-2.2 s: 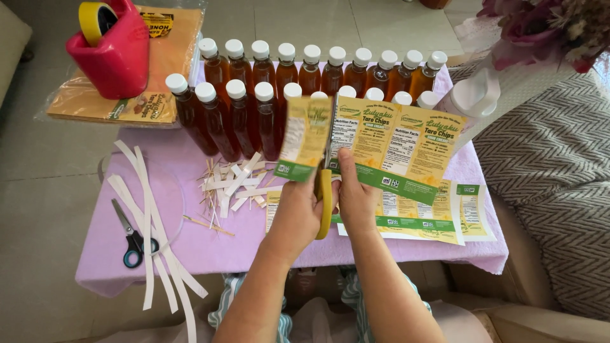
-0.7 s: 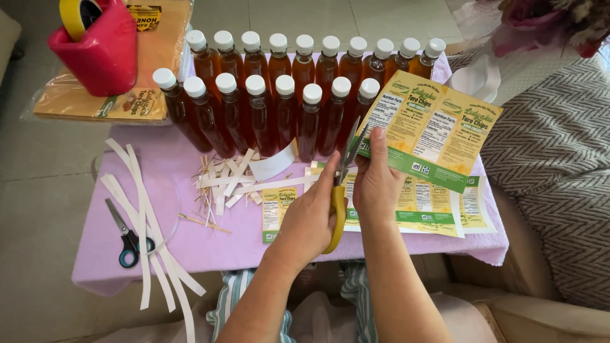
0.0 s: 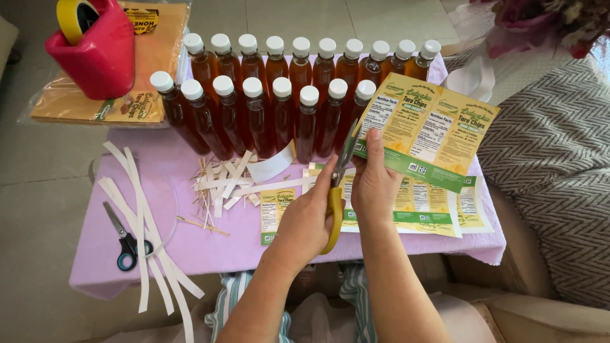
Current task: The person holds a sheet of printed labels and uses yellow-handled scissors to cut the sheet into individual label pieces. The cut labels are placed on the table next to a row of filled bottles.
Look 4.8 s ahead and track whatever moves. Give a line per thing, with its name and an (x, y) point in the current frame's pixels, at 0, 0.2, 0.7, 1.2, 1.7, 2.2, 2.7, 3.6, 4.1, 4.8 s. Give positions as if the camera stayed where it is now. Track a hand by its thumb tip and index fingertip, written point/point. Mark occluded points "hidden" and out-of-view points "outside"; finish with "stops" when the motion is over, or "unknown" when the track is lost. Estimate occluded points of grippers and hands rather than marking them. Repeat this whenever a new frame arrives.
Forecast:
yellow-handled scissors: (335, 191) (335, 191) (334, 190) (335, 189) (335, 191) (326, 182) (324, 182) (314, 176) (313, 175) (299, 167)
yellow and green taro chips label: (393, 121) (392, 121) (392, 121) (394, 122) (393, 120) (370, 129) (369, 129) (349, 136) (348, 134) (338, 136)
yellow and green taro chips label: (451, 141) (450, 141) (449, 141) (450, 142) (451, 141) (431, 145) (430, 145) (410, 146) (409, 145) (399, 144)
left hand: (341, 207)/(333, 157) (342, 205)/(333, 155) (339, 203)/(329, 152) (339, 205)/(331, 156) (339, 206)/(332, 158) (332, 205)/(324, 146) (329, 203)/(322, 149) (328, 191)/(309, 142) (325, 191)/(310, 144) (320, 177)/(301, 136)
right hand: (376, 127)/(380, 119) (375, 128)/(379, 120) (376, 127)/(374, 123) (378, 128)/(379, 123) (378, 124)/(380, 118) (356, 136)/(360, 127) (353, 137)/(355, 126) (326, 145)/(340, 134) (327, 145)/(340, 134) (316, 157)/(322, 149)

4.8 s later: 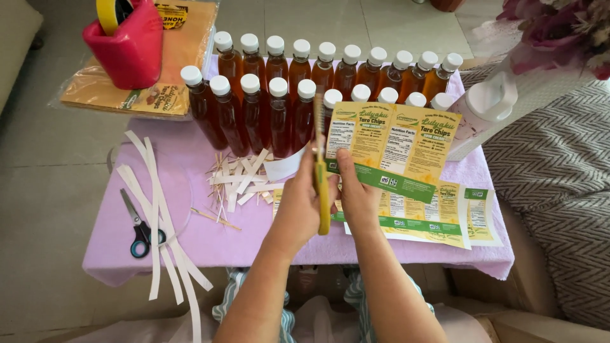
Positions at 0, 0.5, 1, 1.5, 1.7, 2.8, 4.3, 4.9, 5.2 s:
yellow-handled scissors: (321, 168) (287, 157) (348, 198) (354, 196) (352, 196) (350, 196) (346, 194) stops
yellow and green taro chips label: (358, 140) (325, 136) (391, 103) (362, 112) (362, 113) (360, 114) (347, 115) (332, 124) (331, 124)
yellow and green taro chips label: (418, 152) (377, 134) (446, 128) (418, 131) (418, 131) (419, 133) (405, 133) (391, 135) (390, 135)
left hand: (342, 178)/(325, 138) (316, 167)/(286, 131) (361, 217)/(340, 165) (346, 221)/(344, 158) (344, 221)/(343, 158) (345, 222)/(347, 163) (351, 206)/(344, 162) (344, 200)/(345, 177) (344, 201)/(342, 181)
right hand: (336, 159)/(342, 152) (350, 142)/(349, 143) (420, 131)/(411, 140) (392, 145)/(394, 139) (396, 140)/(400, 131) (394, 137)/(399, 127) (378, 136)/(382, 127) (367, 136)/(362, 140) (365, 139)/(359, 141)

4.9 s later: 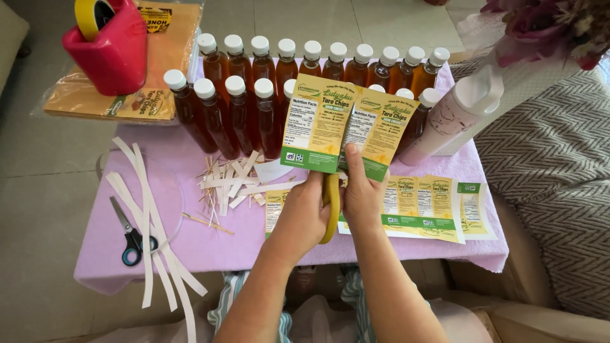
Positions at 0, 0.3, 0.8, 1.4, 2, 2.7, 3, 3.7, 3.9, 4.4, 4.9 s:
yellow-handled scissors: (333, 192) (331, 193) (329, 192) (326, 190) (326, 192) (322, 178) (335, 193) stops
yellow and green taro chips label: (317, 124) (316, 124) (312, 131) (305, 127) (308, 131) (256, 193) stops
yellow and green taro chips label: (377, 132) (376, 133) (370, 135) (365, 133) (366, 135) (374, 132) (400, 126) stops
left hand: (334, 200)/(334, 177) (333, 200)/(332, 180) (330, 196)/(331, 178) (327, 196)/(329, 178) (330, 191)/(330, 172) (338, 197)/(318, 151) (342, 212)/(324, 162) (332, 221)/(330, 161) (333, 220)/(328, 162) (336, 219)/(331, 163) (339, 216)/(334, 164)
right hand: (353, 135)/(348, 138) (351, 138)/(345, 140) (341, 139)/(339, 140) (331, 139)/(332, 146) (338, 137)/(334, 149) (352, 139)/(349, 146) (377, 134)/(371, 136) (378, 134)/(378, 132) stops

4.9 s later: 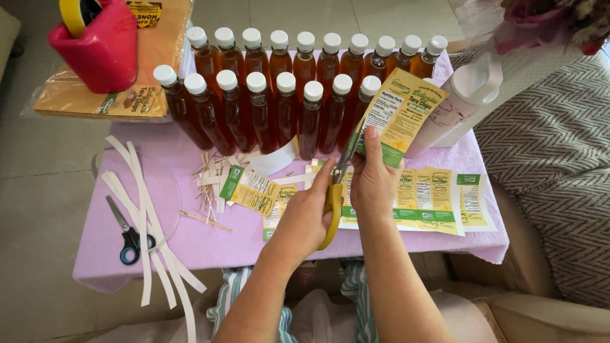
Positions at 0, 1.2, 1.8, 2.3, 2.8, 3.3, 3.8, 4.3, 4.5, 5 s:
yellow-handled scissors: (335, 188) (327, 182) (319, 176) (307, 169) (300, 170) (251, 185) (254, 220) (240, 216) (225, 236) (225, 236)
yellow and green taro chips label: (397, 117) (380, 121) (363, 127) (344, 132) (339, 132) (329, 135) (308, 148) (310, 159) (310, 160) (319, 154)
left hand: (335, 212)/(330, 158) (330, 206)/(325, 150) (324, 202)/(317, 144) (325, 189)/(306, 138) (320, 186)/(302, 140) (276, 205)/(259, 172) (266, 232)/(257, 210) (250, 223)/(240, 206) (278, 217)/(258, 190) (282, 209)/(278, 185)
right hand: (372, 127)/(375, 122) (353, 131)/(354, 127) (339, 137)/(334, 139) (317, 145)/(316, 149) (316, 149)/(313, 168) (311, 154)/(326, 148) (307, 161)/(313, 144) (313, 167)/(316, 151) (317, 166)/(316, 152) (322, 166)/(327, 148)

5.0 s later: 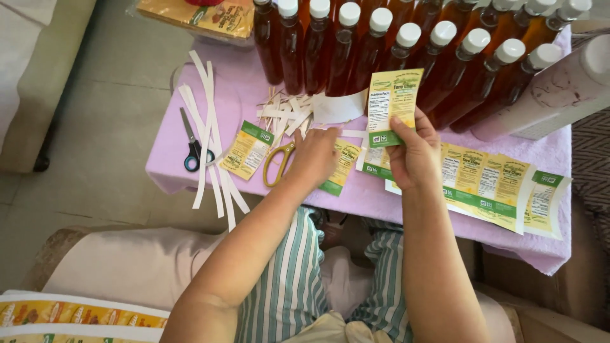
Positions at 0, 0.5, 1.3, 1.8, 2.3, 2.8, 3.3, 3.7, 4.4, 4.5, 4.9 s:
yellow and green taro chips label: (340, 166) (334, 123) (318, 111) (287, 132) (289, 150) (265, 115) (226, 155) (233, 177) (300, 148) (320, 157) (336, 134)
yellow and green taro chips label: (393, 107) (398, 106) (376, 115) (384, 118) (372, 116) (363, 118) (365, 119) (357, 121) (342, 135) (330, 142) (340, 129)
left hand: (335, 158)/(338, 133) (332, 111)/(329, 108) (371, 157)/(368, 151) (281, 108)/(288, 103) (285, 143)/(307, 130) (272, 113)/(276, 108) (227, 152)/(225, 143) (235, 170)/(231, 168) (272, 150)/(278, 140) (294, 149)/(300, 144) (320, 103)/(322, 96)
right hand: (393, 119)/(403, 103) (399, 117)/(403, 114) (369, 121)/(369, 115) (384, 122)/(386, 115) (379, 122)/(381, 114) (374, 123)/(375, 115) (377, 125)/(379, 117) (371, 125)/(373, 116) (352, 132)/(350, 125) (339, 140)/(333, 132) (349, 133)/(344, 122)

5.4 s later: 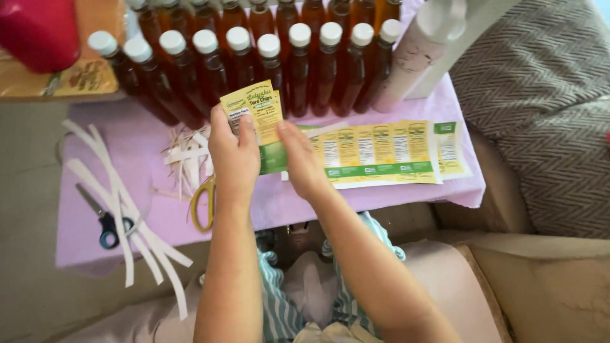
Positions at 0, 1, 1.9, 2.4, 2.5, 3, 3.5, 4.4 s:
yellow and green taro chips label: (255, 128) (486, 119) (432, 146) (401, 141) (401, 141) (402, 155) hidden hidden
yellow and green taro chips label: (260, 131) (493, 118) (435, 151) (434, 146) (434, 147) (418, 184) stops
long strip of printed labels: (360, 152) (360, 152) (397, 115) (394, 114) (394, 114) (368, 137) (355, 148) (381, 157)
long strip of printed labels with white border: (410, 170) (410, 170) (431, 100) (428, 100) (429, 101) (411, 130) (392, 166) (392, 166)
left hand: (244, 117)/(228, 102) (331, 190)/(354, 152) (317, 149)/(334, 138) (315, 151)/(334, 139) (316, 151)/(335, 139) (325, 172)/(344, 153) (300, 180)/(317, 153) (308, 174)/(323, 164)
right hand: (278, 120)/(279, 114) (476, 133)/(491, 117) (444, 153)/(455, 138) (407, 144)/(417, 131) (408, 143)/(418, 131) (462, 150)/(445, 132) (418, 180)/(457, 169) (341, 165)/(319, 156)

